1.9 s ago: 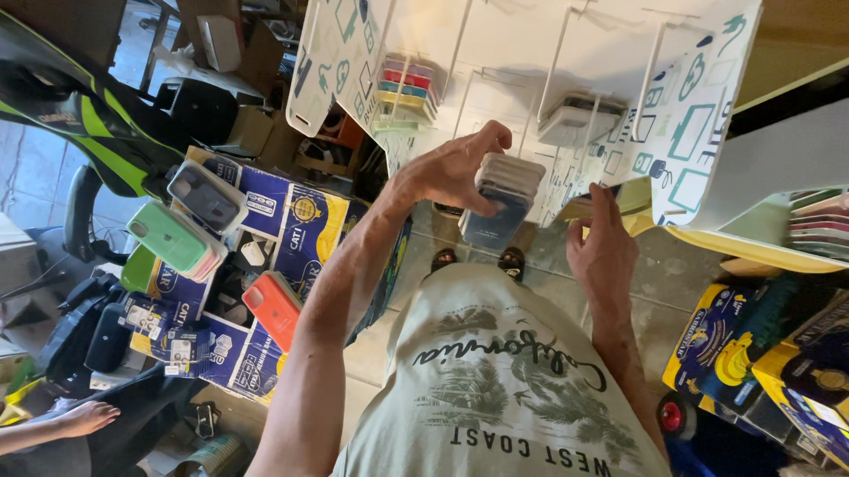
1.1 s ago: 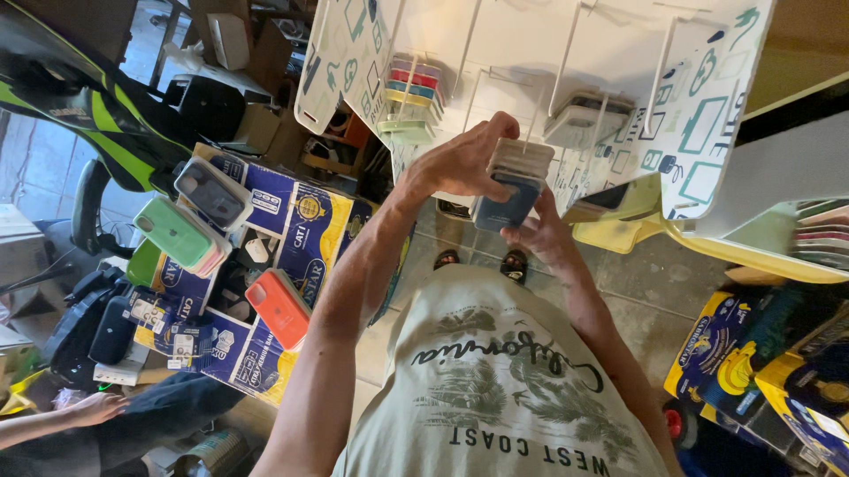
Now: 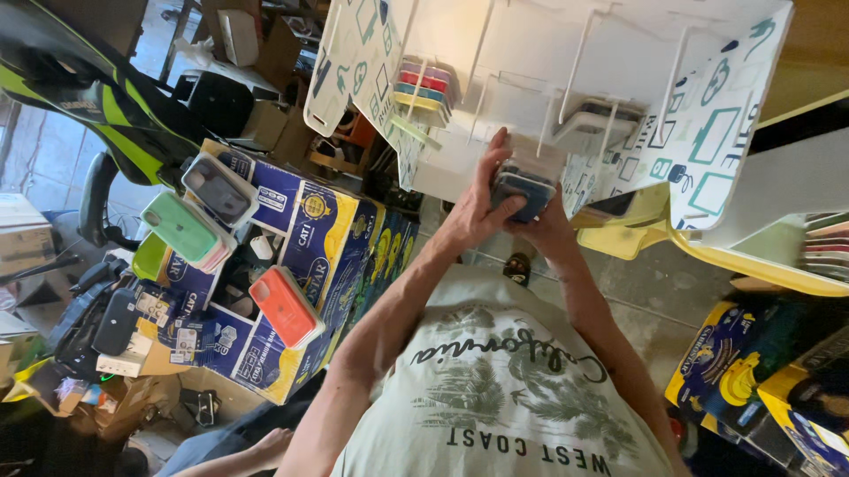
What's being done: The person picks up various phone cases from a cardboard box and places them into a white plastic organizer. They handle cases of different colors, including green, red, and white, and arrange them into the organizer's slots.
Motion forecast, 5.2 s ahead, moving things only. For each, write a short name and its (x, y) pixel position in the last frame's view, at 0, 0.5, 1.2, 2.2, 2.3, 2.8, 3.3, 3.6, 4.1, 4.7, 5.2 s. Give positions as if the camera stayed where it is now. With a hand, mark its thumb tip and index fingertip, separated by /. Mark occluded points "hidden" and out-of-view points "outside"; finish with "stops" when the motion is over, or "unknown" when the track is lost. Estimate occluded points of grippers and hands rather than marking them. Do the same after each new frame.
navy blue phone case: (519, 199) (523, 203) (518, 205) (510, 204) (509, 204) (511, 208) (512, 215) (510, 218) (525, 184) (521, 199) (514, 227)
dark gray phone case: (525, 186) (531, 187) (527, 187) (521, 184) (520, 184) (521, 183) (524, 182) (520, 186) (532, 168) (528, 182) (524, 199)
bunch of beige phone cases: (533, 159) (530, 131) stops
left hand: (525, 208)/(513, 158) (532, 220)/(529, 172) (525, 216)/(526, 161) (516, 216)/(517, 164) (515, 215)/(516, 164) (517, 214)/(519, 157) (521, 218)/(520, 153) (518, 224)/(515, 162) (530, 194)/(528, 144) (524, 215)/(513, 161) (515, 229)/(523, 180)
right hand: (502, 229)/(539, 179) (498, 234)/(507, 199) (497, 236)/(526, 183) (500, 235)/(549, 179) (497, 236)/(545, 182) (501, 239)/(544, 198) (506, 241)/(548, 203) (502, 241)/(545, 201) (518, 202)/(548, 166) (517, 219)/(539, 194) (509, 246)/(525, 219)

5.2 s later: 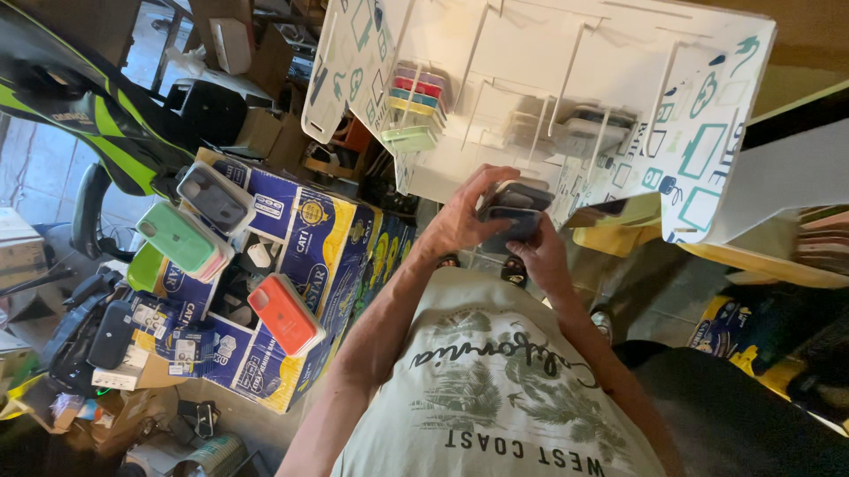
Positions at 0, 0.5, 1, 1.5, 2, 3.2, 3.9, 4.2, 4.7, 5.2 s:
navy blue phone case: (512, 228) (514, 224) (519, 206) (520, 195) (531, 222) (514, 209) (529, 170) (523, 165) stops
dark gray phone case: (521, 200) (523, 192) (525, 184) (523, 175) (503, 197) (522, 165) (530, 159) (525, 155) stops
left hand: (513, 230)/(520, 181) (519, 220)/(523, 170) (522, 211)/(501, 162) (509, 211)/(506, 180) (484, 214)/(490, 189) (509, 186)/(502, 159) (538, 193)/(499, 146) (538, 183)/(504, 101) (539, 181)/(508, 98) (540, 181)/(509, 91)
right hand: (507, 248)/(523, 220) (512, 238)/(538, 199) (519, 226)/(559, 180) (523, 216)/(545, 191) (533, 242)/(547, 231) (516, 228)/(529, 213) (542, 185)/(565, 170) (538, 185)/(568, 131) (540, 175)/(560, 112) (553, 167)/(567, 99)

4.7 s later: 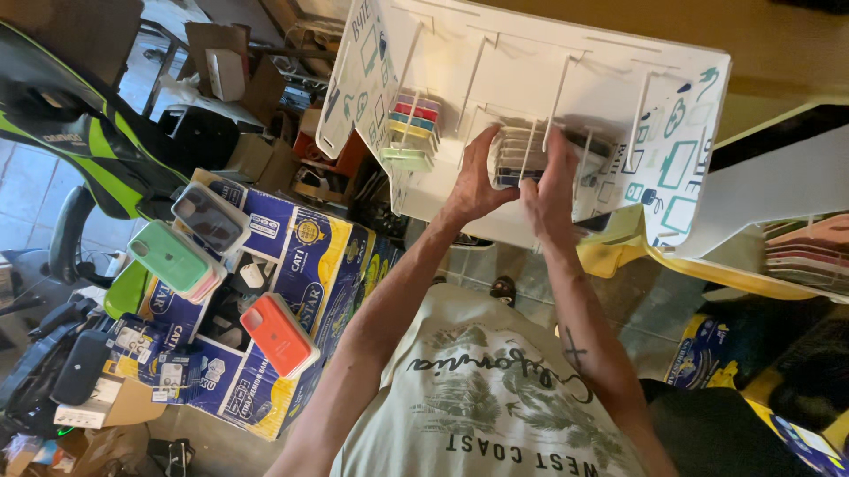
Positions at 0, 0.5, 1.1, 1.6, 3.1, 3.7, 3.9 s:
left hand: (532, 199)/(502, 123) (533, 199)/(503, 116) (527, 196)/(505, 120) (527, 164)/(555, 138) (520, 208)/(495, 164) (523, 182)/(508, 145) (526, 183)/(511, 149)
right hand: (533, 193)/(549, 136) (544, 186)/(556, 124) (528, 189)/(571, 125) (537, 172)/(589, 118) (535, 208)/(566, 154) (703, 208)/(763, 169) (705, 207)/(725, 164)

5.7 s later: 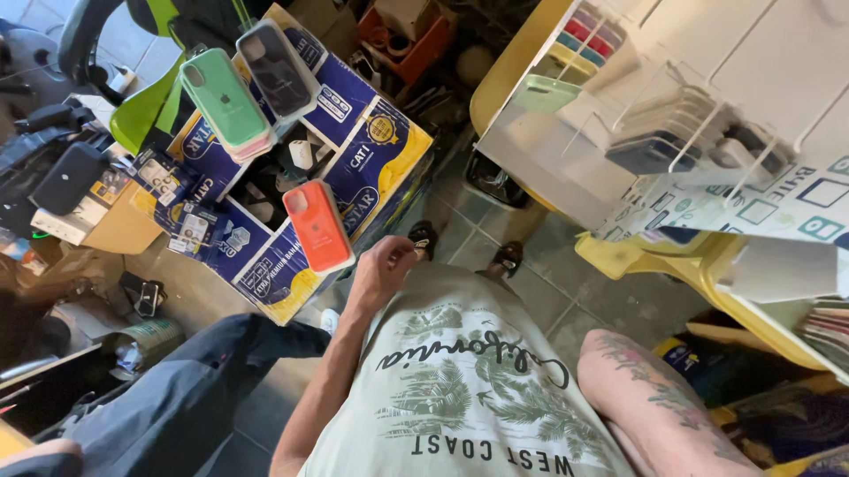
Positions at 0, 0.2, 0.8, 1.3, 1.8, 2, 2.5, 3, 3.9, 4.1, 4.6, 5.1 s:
lilac phone case: (598, 24) (598, 24) (598, 24) (598, 24) (598, 24) (598, 24) (598, 24) (573, 58) (550, 113) (549, 118) (558, 153) (591, 150)
pink-red phone case: (590, 37) (590, 37) (590, 37) (590, 37) (590, 37) (590, 37) (590, 37) (566, 71) (541, 125) (539, 129) (545, 165) (573, 166)
light blue phone case: (581, 49) (581, 49) (581, 49) (581, 49) (581, 49) (581, 49) (581, 49) (560, 80) (532, 137) (528, 143) (536, 178) (565, 181)
yellow phone case: (572, 61) (572, 61) (572, 61) (572, 61) (572, 61) (572, 61) (572, 61) (554, 90) (522, 151) (521, 157) (532, 191) (560, 197)
pale green phone case: (550, 91) (550, 91) (550, 91) (550, 91) (550, 91) (550, 91) (550, 91) (538, 107) (505, 174) (508, 177) (520, 212) (549, 220)
left hand: (415, 263)/(413, 253) (420, 264)/(420, 255) (342, 246)/(333, 243) (321, 220)/(310, 217) (461, 236)/(457, 224) (497, 217)/(494, 200) (538, 124)/(540, 113) (528, 106)/(563, 84) (495, 183)/(496, 143) (493, 184)/(496, 143) (504, 216)/(505, 173) (529, 223)/(524, 183)

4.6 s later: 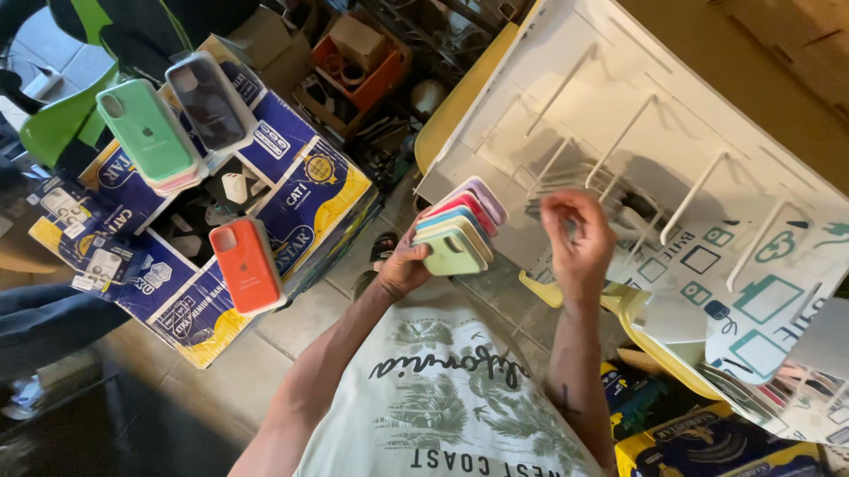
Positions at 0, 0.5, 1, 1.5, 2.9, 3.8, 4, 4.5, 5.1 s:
lilac phone case: (482, 200) (508, 201) (514, 202) (543, 156) (556, 136) stops
pink-red phone case: (470, 211) (494, 213) (501, 215) (492, 210) (541, 154) (549, 147) stops
light blue phone case: (460, 223) (485, 227) (492, 227) (487, 222) (482, 210) (534, 166) (538, 168) (541, 158) (541, 158)
yellow phone case: (456, 235) (481, 241) (487, 241) (482, 236) (480, 224) (481, 221) (484, 218) (505, 209) (508, 203)
pale green phone case: (448, 252) (473, 261) (478, 258) (472, 255) (472, 244) (468, 243) (472, 240) (481, 234) (457, 243)
left hand: (432, 256)/(437, 212) (455, 264)/(454, 223) (463, 264)/(459, 223) (457, 256)/(458, 227) (456, 248)/(461, 228) (452, 252)/(455, 238) (455, 251)/(458, 235) (461, 244)/(472, 225) (430, 255)/(451, 240)
right hand: (541, 216)/(548, 202) (538, 210)/(544, 204) (542, 207)/(544, 205) (568, 157)/(576, 158) (565, 175)/(569, 176) (558, 170)/(564, 171) (567, 169)/(576, 165) (534, 202)/(540, 209) (534, 194)/(540, 198)

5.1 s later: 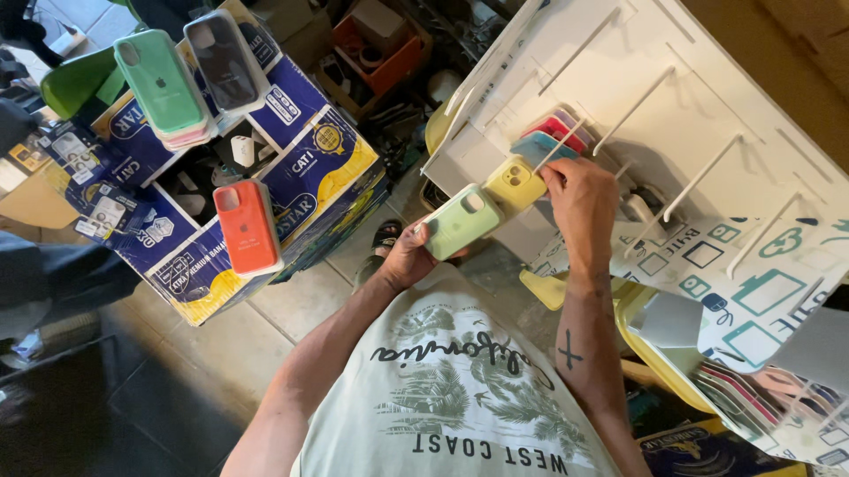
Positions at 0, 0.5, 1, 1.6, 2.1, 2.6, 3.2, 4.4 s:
yellow phone case: (515, 186) (539, 153) (545, 149) stops
pale green phone case: (460, 223) (488, 210) (498, 204) (538, 162) (533, 157) stops
left hand: (431, 229)/(454, 219) (464, 220)/(477, 206) (479, 212)/(484, 205) (521, 167)/(499, 180) (439, 250)/(436, 250) (384, 269)/(388, 269) (349, 263)/(354, 262) (195, 235)/(203, 230)
right hand: (542, 177)/(548, 181) (576, 155)/(580, 152) (535, 188)/(542, 183) (567, 180)/(574, 174) (491, 217)/(509, 178) (502, 200)/(530, 161) (426, 268)/(434, 243) (380, 309)/(381, 289)

